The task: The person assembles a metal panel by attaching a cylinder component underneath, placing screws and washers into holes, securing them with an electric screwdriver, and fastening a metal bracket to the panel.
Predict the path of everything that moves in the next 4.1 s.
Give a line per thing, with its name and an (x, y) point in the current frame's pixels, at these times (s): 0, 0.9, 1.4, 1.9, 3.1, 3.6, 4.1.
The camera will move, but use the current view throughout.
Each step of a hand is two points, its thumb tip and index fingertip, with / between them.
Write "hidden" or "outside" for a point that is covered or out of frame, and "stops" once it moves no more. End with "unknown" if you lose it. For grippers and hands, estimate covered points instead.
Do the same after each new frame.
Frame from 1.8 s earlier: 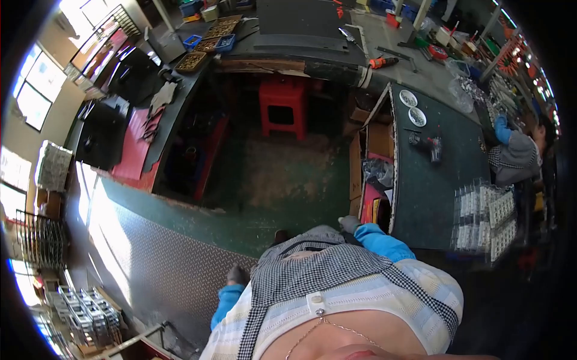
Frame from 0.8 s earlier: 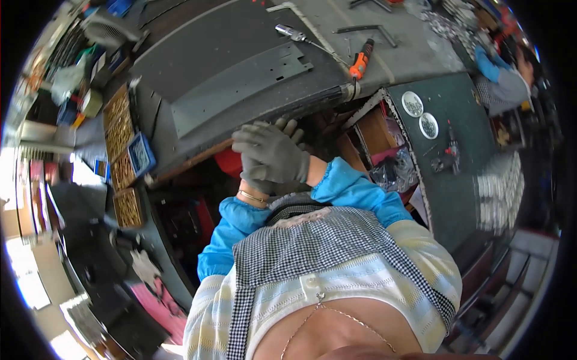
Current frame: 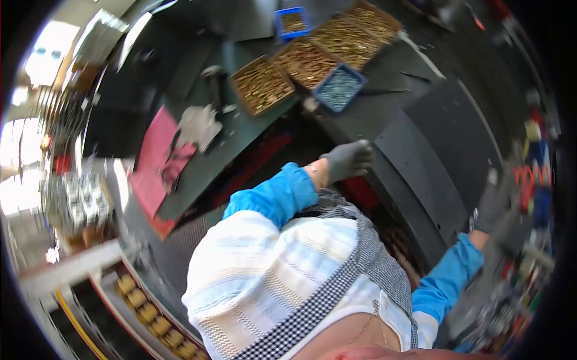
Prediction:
dark grey bent metal panel: (442, 157) (442, 157) (442, 157) (442, 157) (446, 148) (447, 149) (448, 144)
black cylinder with silver flange: (215, 87) (211, 87) (299, 85) (445, 170) (421, 137) (421, 136) (433, 131)
left hand: (363, 140)/(369, 152) (220, 91)/(204, 93) (292, 85)/(311, 77) (451, 181)/(451, 162) (425, 153)/(425, 130) (431, 143)/(425, 134) (444, 130)/(434, 132)
right hand: (493, 170)/(504, 160) (484, 148)/(495, 145) (486, 145)/(492, 136) (476, 174)/(487, 154) (486, 143)/(488, 150) (486, 143)/(488, 153) (484, 146)/(488, 156)

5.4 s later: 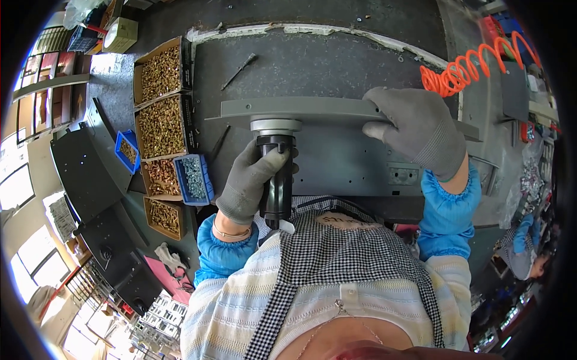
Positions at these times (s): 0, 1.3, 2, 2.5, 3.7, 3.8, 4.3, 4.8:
left hand: (280, 150)/(285, 143) (267, 181)/(267, 168) (271, 194)/(274, 181) (268, 188)/(272, 179) (266, 182)/(268, 170) (264, 182)/(266, 169) (257, 178)/(259, 163) (262, 176)/(263, 160)
right hand: (372, 130)/(378, 109) (326, 225)/(313, 215) (329, 227)/(316, 219) stops

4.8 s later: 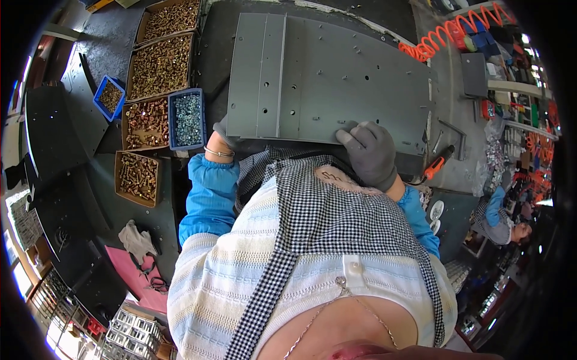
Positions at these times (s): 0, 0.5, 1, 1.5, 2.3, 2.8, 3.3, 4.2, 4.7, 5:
left hand: (261, 121)/(264, 105) (259, 118)/(262, 102) (258, 119)/(260, 104) (257, 114)/(258, 99) (255, 101)/(253, 83) (268, 109)/(267, 89) unknown
right hand: (347, 145)/(341, 134) (346, 146)/(340, 135) (346, 148)/(340, 137) (348, 148)/(342, 138) (341, 149)/(335, 137) (339, 143)/(336, 134) (333, 145)/(334, 134) (334, 148)/(335, 136) (347, 146)/(349, 135) (366, 142)/(370, 132)

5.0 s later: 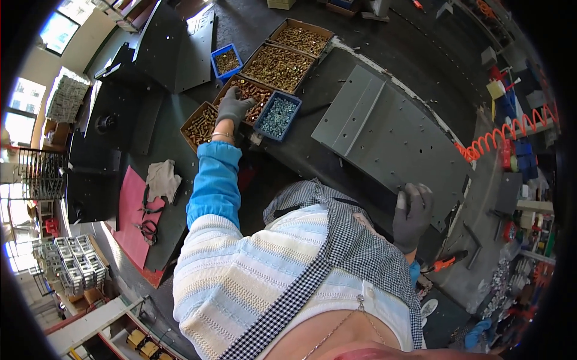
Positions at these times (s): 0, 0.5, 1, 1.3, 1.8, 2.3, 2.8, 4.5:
dark grey bent metal panel: (393, 146) (396, 145) (403, 135) (391, 135) (393, 147) stops
orange and black electric screwdriver: (449, 261) (449, 261) (449, 261) (449, 261) (449, 261) (449, 261) (449, 261) (491, 285)
left hand: (255, 100)/(239, 88) (258, 99)/(254, 85) (261, 97)/(261, 86) (262, 96)/(262, 86) (246, 103)/(250, 95) (236, 99)/(237, 92) (243, 89)/(242, 85) (236, 72)/(246, 63)
right hand: (404, 195)/(410, 187) (423, 202)/(429, 197) (409, 149)/(414, 140) (394, 148)/(398, 137) (440, 214)/(447, 211) (455, 247)/(463, 248) (467, 253)/(474, 255) (492, 274)/(491, 273)

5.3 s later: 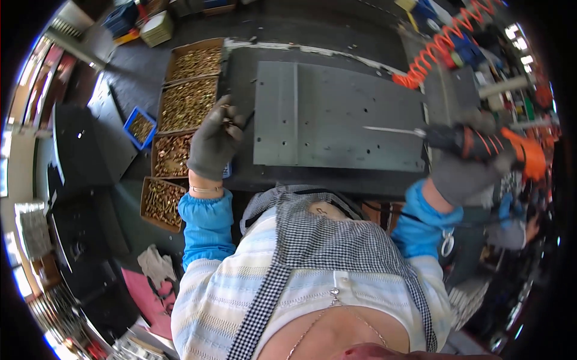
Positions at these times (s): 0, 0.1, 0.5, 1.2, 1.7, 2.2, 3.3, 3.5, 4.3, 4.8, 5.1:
orange and black electric screwdriver: (482, 146) (472, 137) (450, 123) (442, 103) (419, 88) (372, 54) (420, 76) (406, 71) (318, 51) (454, 58) (441, 82)
brass-colored screw: hidden hidden (302, 137) (304, 114) (308, 124) stops
brass-colored screw: hidden hidden hidden hidden hidden hidden (296, 130) (292, 124) (284, 122) stops
brass-colored screw: hidden hidden hidden hidden hidden hidden hidden hidden hidden (272, 130) (283, 135)
left hand: (211, 114)/(221, 102) (246, 118)/(263, 104) (301, 139)/(317, 129) (309, 132)/(312, 109) (308, 145)/(315, 125) (298, 125)/(302, 113) (304, 140)/(303, 116) (296, 145)/(296, 111) (253, 120)/(257, 103) (266, 131)/(268, 111) (288, 147)/(298, 125)
right hand: (510, 165)/(497, 112) (496, 146)/(480, 91) (463, 126)/(444, 96) (416, 94)/(407, 76) (360, 90)/(389, 50) (318, 73)/(330, 65) (398, 75)/(375, 66) (367, 72)/(358, 53) (267, 83)/(282, 65) (422, 75)/(393, 54) (392, 87)/(406, 37)

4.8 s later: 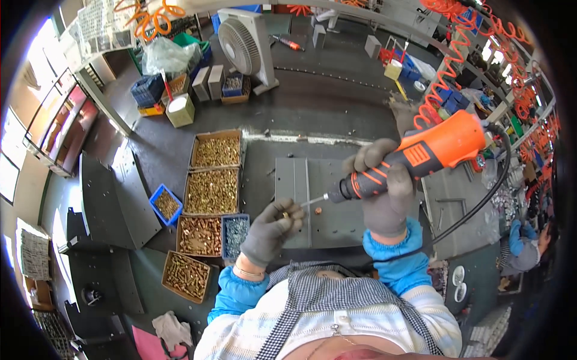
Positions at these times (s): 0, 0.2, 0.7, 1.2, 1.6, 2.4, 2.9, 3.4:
orange and black electric screwdriver: (413, 159) (407, 169) (400, 169) (394, 174) (379, 177) (331, 172) (330, 171) (393, 158)
brass-colored screw: (287, 214) (297, 219) (297, 225) (301, 219) (300, 225) stops
left hand: (285, 217)/(286, 200) (304, 230)/(311, 211) (304, 233)/(316, 214) (306, 229)/(307, 211) (298, 239)/(302, 214) (292, 229)/(298, 225) (295, 227)/(299, 221) (280, 217)/(280, 200)
right hand: (397, 170)/(378, 155) (379, 181)/(389, 132) (378, 176)/(384, 147) (373, 177)/(380, 145) (338, 193)/(353, 149) (304, 203)/(307, 156) (306, 201)/(302, 149) (392, 154)/(378, 139)

